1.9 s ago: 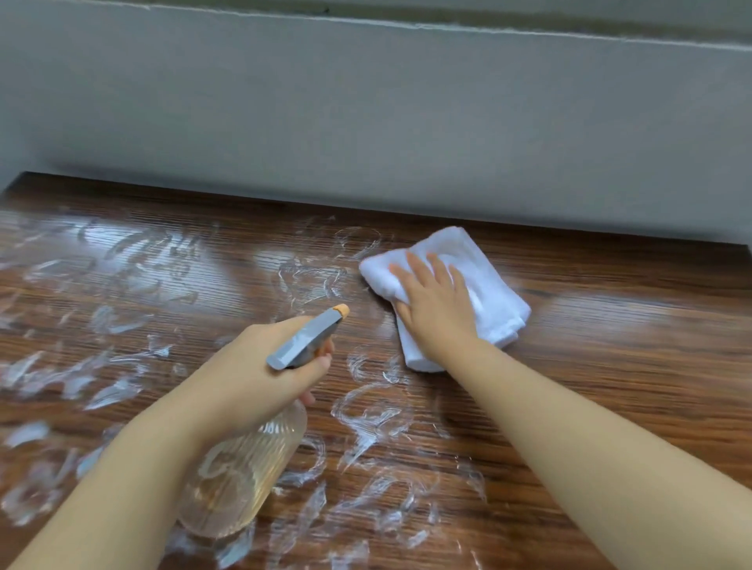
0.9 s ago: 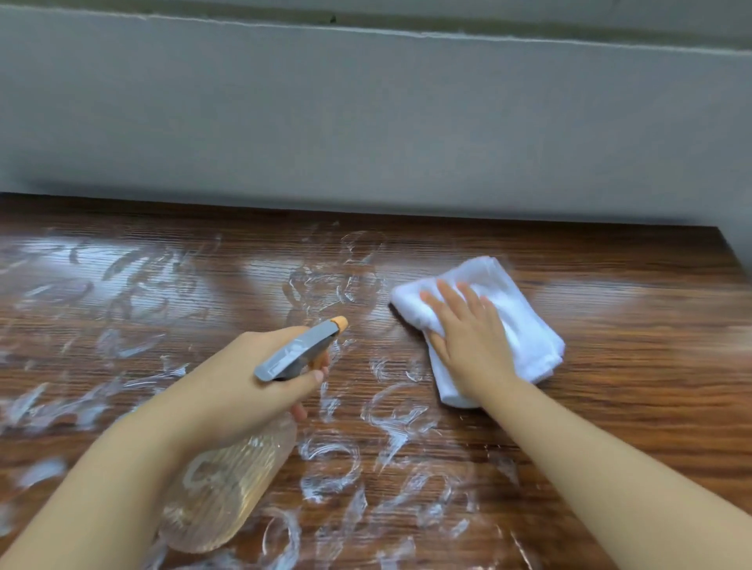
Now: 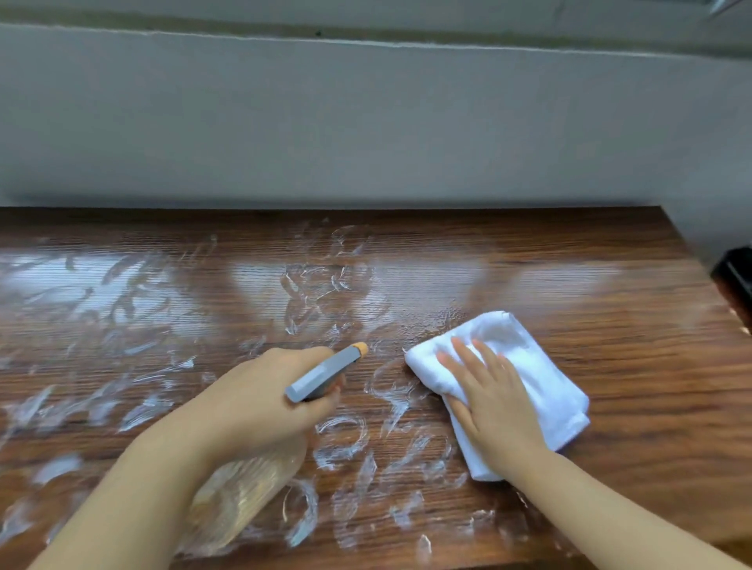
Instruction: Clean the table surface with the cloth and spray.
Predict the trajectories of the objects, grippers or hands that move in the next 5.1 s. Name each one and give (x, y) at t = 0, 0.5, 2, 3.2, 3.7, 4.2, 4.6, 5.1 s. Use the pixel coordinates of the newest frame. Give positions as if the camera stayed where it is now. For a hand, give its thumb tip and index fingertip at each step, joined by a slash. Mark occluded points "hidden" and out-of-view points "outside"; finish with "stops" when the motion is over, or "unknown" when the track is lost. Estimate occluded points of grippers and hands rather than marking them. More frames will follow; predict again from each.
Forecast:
folded white cloth: (499, 394) (487, 298) (557, 448) (506, 494) (523, 371) (545, 508) (485, 415) (557, 471)
clear spray bottle with grey head: (259, 462) (267, 475) outside outside outside outside outside outside
left hand: (344, 390)/(338, 391) (353, 397)/(352, 395) (339, 528)/(326, 529) (351, 555)/(355, 554) outside outside outside outside
right hand: (451, 394)/(444, 357) (443, 292)/(443, 268) (501, 436)/(498, 391) (450, 494)/(441, 441) (473, 368)/(472, 337) (483, 499)/(479, 448) (434, 416)/(428, 378) (497, 459)/(496, 412)

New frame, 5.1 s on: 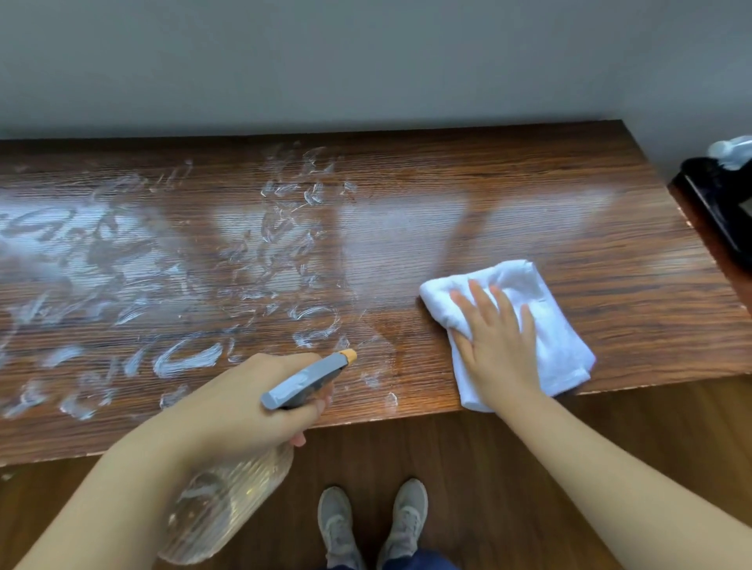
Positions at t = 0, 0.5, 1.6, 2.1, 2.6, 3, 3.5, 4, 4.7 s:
folded white cloth: (508, 334) (449, 274) (443, 278) (403, 359) (413, 269) (428, 364) (415, 293) (426, 354) (391, 323)
clear spray bottle with grey head: (242, 465) (220, 463) (214, 500) (148, 464) (76, 446) (64, 454) (83, 451) (88, 466) (109, 470)
left hand: (328, 395)/(331, 398) (305, 391)/(309, 392) (284, 424)/(278, 423) (236, 384)/(235, 374) (176, 381)/(171, 384) (175, 384)/(184, 386) (190, 384)/(196, 383) (191, 392)/(200, 390) (207, 397)/(215, 396)
right hand: (456, 330)/(456, 295) (402, 271)/(402, 247) (392, 276)/(393, 245) (350, 365)/(354, 326) (366, 258)/(375, 235) (378, 357)/(389, 318) (364, 283)/(377, 263) (376, 349)/(382, 314) (336, 316)/(347, 291)

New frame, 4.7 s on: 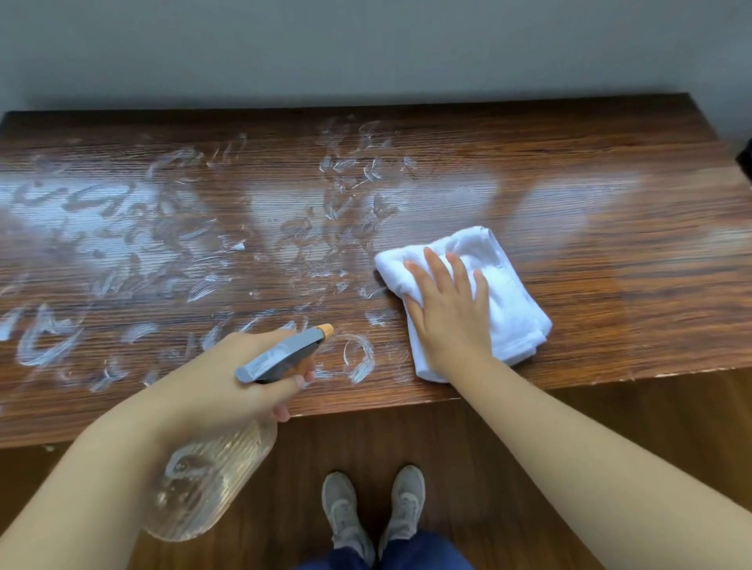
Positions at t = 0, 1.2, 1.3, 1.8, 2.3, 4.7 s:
folded white cloth: (464, 303) (403, 263) (408, 242) (446, 325) (416, 224) (428, 162)
clear spray bottle with grey head: (224, 443) (170, 438) (169, 433) (166, 423) (142, 402) (181, 212)
left hand: (307, 373)/(313, 373) (252, 367)/(262, 369) (253, 363)/(261, 361) (248, 352)/(259, 351) (224, 332)/(235, 326) (255, 175)/(263, 174)
right hand: (410, 295)/(414, 270) (351, 264)/(355, 236) (357, 239)/(362, 211) (395, 326)/(395, 291) (368, 217)/(373, 195) (387, 150)/(391, 137)

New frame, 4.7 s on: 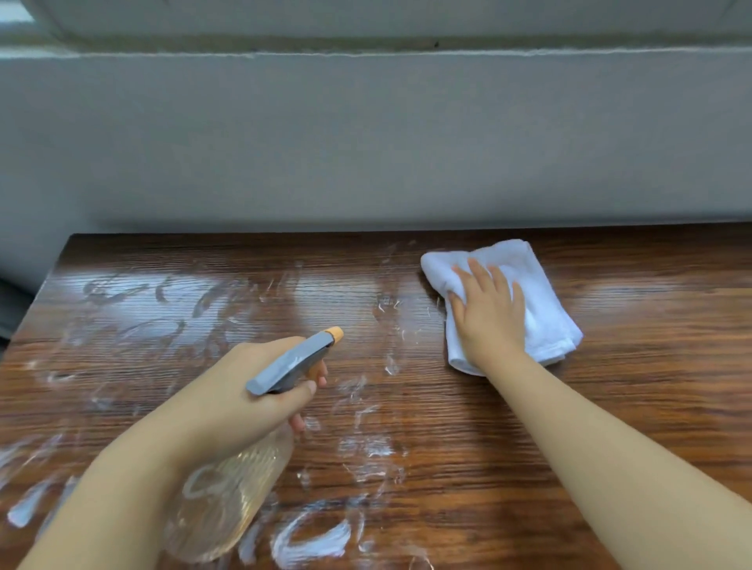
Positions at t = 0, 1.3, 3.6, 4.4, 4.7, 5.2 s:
folded white cloth: (502, 307) (477, 276) (411, 261) (477, 466) (416, 437) (418, 334)
clear spray bottle with grey head: (239, 454) (219, 438) (114, 461) (87, 560) outside outside
left hand: (325, 384)/(335, 387) (298, 362)/(303, 363) (215, 384)/(225, 380) (189, 482)/(193, 472) (194, 493)/(200, 492) (170, 485)/(187, 479)
right hand: (455, 291)/(457, 271) (429, 266)/(433, 245) (363, 254)/(368, 230) (418, 447)/(427, 408) (363, 440)/(362, 399) (368, 329)/(372, 299)

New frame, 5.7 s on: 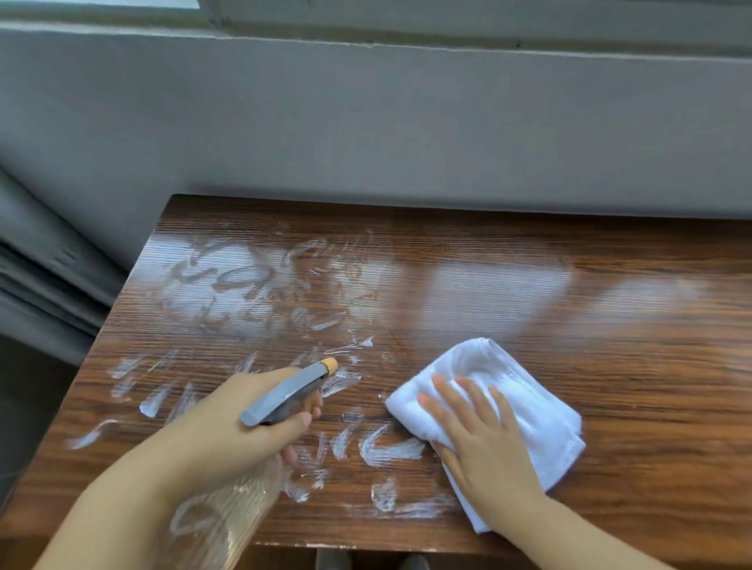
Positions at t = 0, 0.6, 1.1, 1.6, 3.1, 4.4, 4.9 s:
folded white cloth: (489, 429) (474, 303) (542, 457) (475, 387) (555, 429) (571, 445) (460, 420)
clear spray bottle with grey head: (231, 484) (205, 476) (188, 549) (212, 556) outside outside outside
left hand: (313, 411)/(323, 410) (299, 404)/(308, 407) (282, 481)/(283, 473) (307, 481)/(318, 470) outside outside outside
right hand: (441, 441)/(429, 401) (429, 297)/(429, 273) (490, 445)/(488, 401) (424, 386)/(423, 354) (501, 415)/(503, 377) (515, 436)/(510, 395) (407, 425)/(402, 390)

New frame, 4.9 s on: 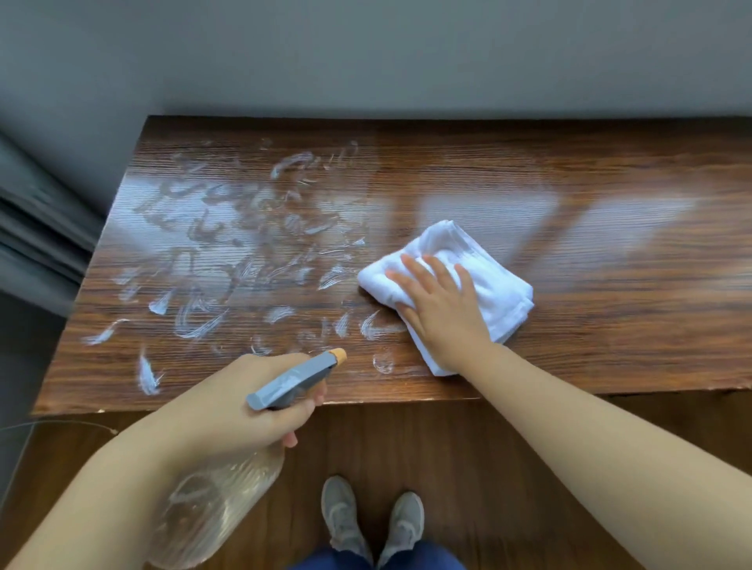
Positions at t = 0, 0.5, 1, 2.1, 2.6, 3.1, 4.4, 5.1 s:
folded white cloth: (448, 296) (510, 287) (488, 306) (458, 309) (526, 289) (451, 337) (403, 246) (387, 332)
clear spray bottle with grey head: (230, 468) (211, 457) (221, 454) (251, 454) (230, 456) (161, 499) (85, 401) (93, 431)
left hand: (320, 395)/(327, 397) (299, 386)/(311, 383) (309, 379)/(318, 382) (335, 387)/(341, 387) (312, 385)/(325, 379) (238, 424)/(235, 432) (187, 348)/(205, 335) (192, 373)/(206, 368)
right hand: (400, 302)/(394, 279) (464, 284)/(462, 260) (434, 298)/(435, 276) (409, 310)/(406, 286) (481, 282)/(478, 259) (402, 340)/(398, 314) (359, 240)/(365, 218) (336, 333)/(340, 304)

